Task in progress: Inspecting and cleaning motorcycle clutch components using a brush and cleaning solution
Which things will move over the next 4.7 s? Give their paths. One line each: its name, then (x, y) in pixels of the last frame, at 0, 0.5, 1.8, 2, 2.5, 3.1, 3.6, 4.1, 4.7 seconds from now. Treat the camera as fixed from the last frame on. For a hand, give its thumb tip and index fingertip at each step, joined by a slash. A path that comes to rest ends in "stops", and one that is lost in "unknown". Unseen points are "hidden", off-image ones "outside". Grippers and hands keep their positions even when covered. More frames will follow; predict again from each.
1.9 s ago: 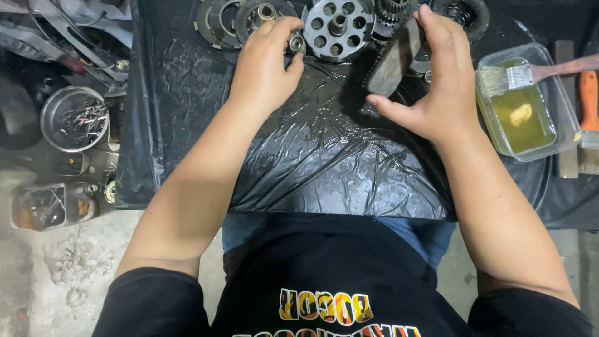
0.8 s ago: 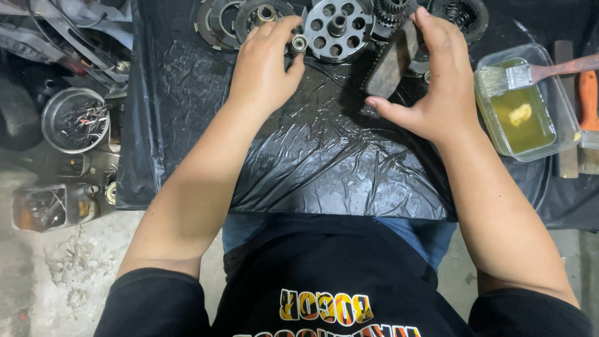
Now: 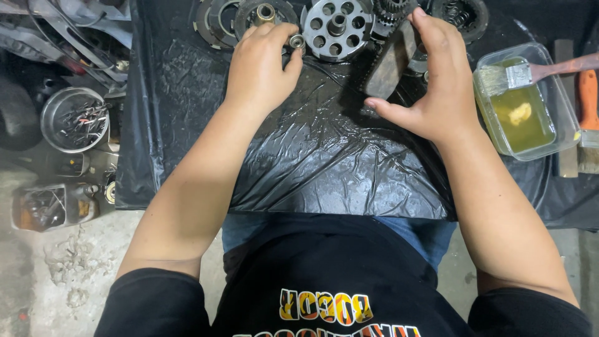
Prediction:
left hand: (295, 51)/(293, 30) (295, 55)/(294, 32) (295, 57)/(296, 33) (295, 53)/(294, 34) (291, 51)/(289, 36) (286, 50)/(290, 35) (285, 48)/(288, 37) (282, 52)/(288, 36) (283, 56)/(289, 33)
right hand: (367, 97)/(417, 13) (367, 97)/(414, 16) (366, 100)/(409, 18) stops

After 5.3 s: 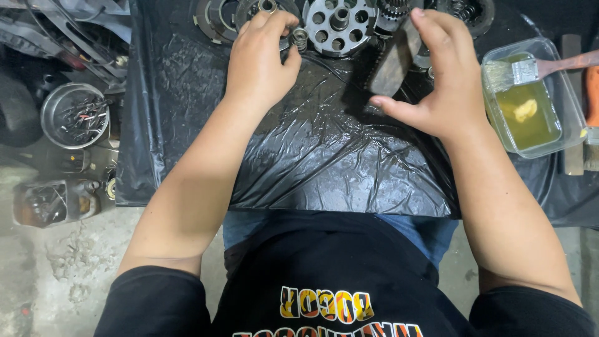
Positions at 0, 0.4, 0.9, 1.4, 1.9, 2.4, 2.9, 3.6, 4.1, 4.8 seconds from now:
wooden block scrub brush: (395, 56) (490, 24) (537, 12) (562, 20) (575, 23) (549, 33) (538, 33) (521, 30) (469, 38) (414, 60)
small round metal bearing: hidden (441, 73) (441, 73) (441, 73) (441, 73) hidden hidden (408, 78) (362, 64) (367, 70)
left hand: (288, 51)/(294, 23) (296, 42)/(303, 17) (329, 68)/(343, 45) (359, 87)/(369, 62) (432, 76)/(440, 55) (437, 79)/(435, 68) (441, 76)/(438, 73) (395, 88)/(414, 64) (356, 84)/(359, 55) (356, 86)/(366, 63)
right hand: (372, 95)/(414, 12) (509, 46)/outside (556, 34)/outside (534, 48)/outside (531, 46)/outside (541, 76)/outside (526, 77)/outside (507, 63)/outside (441, 75)/outside (394, 95)/(435, 17)

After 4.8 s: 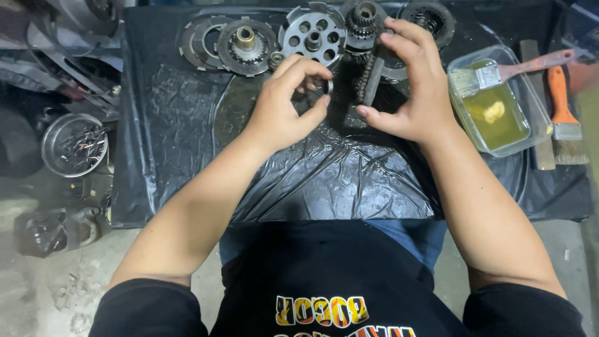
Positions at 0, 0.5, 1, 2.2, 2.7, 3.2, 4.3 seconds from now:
wooden block scrub brush: (371, 75) (354, 83) (357, 81) (364, 75) (363, 76) (362, 86) (364, 85)
small round metal bearing: (329, 86) (330, 83) (330, 84) (338, 98) (342, 104) (338, 98) (336, 95)
left hand: (322, 101)/(328, 80) (327, 94)/(328, 79) (324, 100)/(328, 76) (331, 111)/(336, 89) (334, 117)/(339, 97) (331, 110)/(335, 91) (329, 107)/(333, 87)
right hand: (357, 107)/(382, 36) (343, 120)/(361, 50) (344, 117)/(366, 48) (346, 111)/(350, 61) (350, 113)/(344, 65) (354, 118)/(360, 56) (355, 123)/(376, 60)

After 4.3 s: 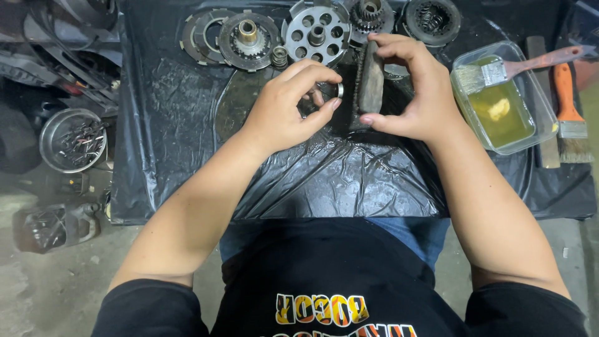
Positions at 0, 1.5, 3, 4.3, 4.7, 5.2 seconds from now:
wooden block scrub brush: (369, 81) (365, 80) (372, 79) hidden outside (381, 55)
small round metal bearing: (340, 91) (333, 80) (343, 99) (340, 97) (338, 88) (321, 78)
left hand: (332, 104)/(337, 82) (327, 95)/(328, 73) (337, 107)/(338, 92) (339, 107)/(343, 91) (333, 100)/(339, 81) (322, 93)/(328, 68)
right hand: (359, 120)/(382, 55) (354, 118)/(378, 62) (362, 117)/(393, 32) unknown

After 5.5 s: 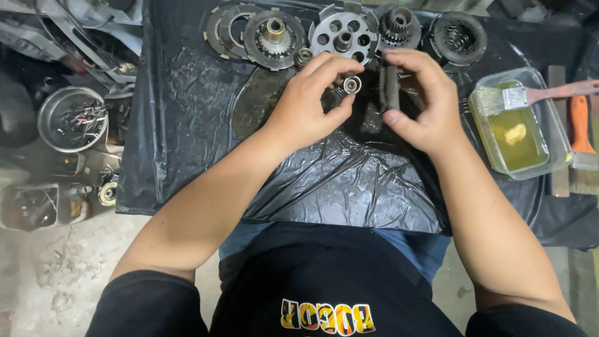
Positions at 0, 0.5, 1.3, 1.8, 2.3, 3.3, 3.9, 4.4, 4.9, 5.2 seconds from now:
wooden block scrub brush: (389, 87) (373, 99) (362, 100) (363, 87) (364, 82) (366, 75) (372, 87) (380, 88) (372, 78) (362, 74)
small round metal bearing: (352, 84) (352, 78) (349, 71) (345, 64) (346, 69) (344, 68) (355, 82) (359, 80) (350, 74) (337, 66)
left hand: (347, 101)/(360, 71) (345, 96)/(360, 67) (346, 87)/(350, 59) (341, 79)/(343, 56) (343, 84)/(344, 60) (342, 81)/(342, 63) (349, 88)/(357, 73) (352, 89)/(359, 75) (347, 85)/(350, 68) (334, 79)/(335, 63)
right hand: (382, 115)/(389, 58) (362, 134)/(376, 70) (356, 139)/(365, 83) (360, 129)/(355, 78) (359, 126)/(356, 85) (373, 106)/(365, 68) (394, 92)/(371, 76) (404, 82)/(372, 74) (393, 88)/(374, 67) (369, 104)/(365, 66)

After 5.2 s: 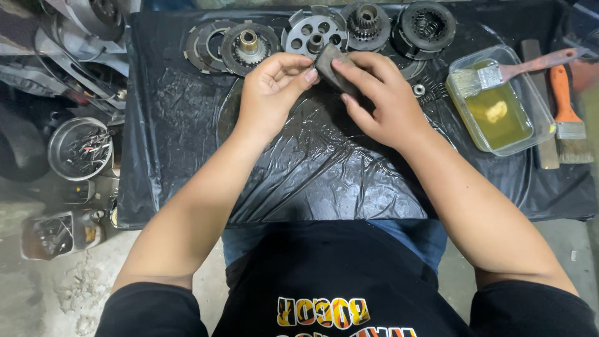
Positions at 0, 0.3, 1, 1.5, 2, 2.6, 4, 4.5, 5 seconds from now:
wooden block scrub brush: (336, 71) (337, 74) (343, 88) (338, 78) stops
small round metal bearing: (313, 66) (313, 65) (322, 74) (320, 73) (317, 71) hidden (320, 71) stops
left hand: (311, 79)/(310, 64) (313, 79)/(310, 64) (321, 83)/(320, 69) (308, 74)/(314, 67) (316, 84)/(313, 67) (310, 76)/(314, 66) (317, 86)/(317, 62) (289, 87)/(318, 62) (316, 90)/(319, 61)
right hand: (347, 100)/(337, 63) (345, 102)/(336, 66) (349, 113)/(342, 72) (340, 107)/(337, 72) stops

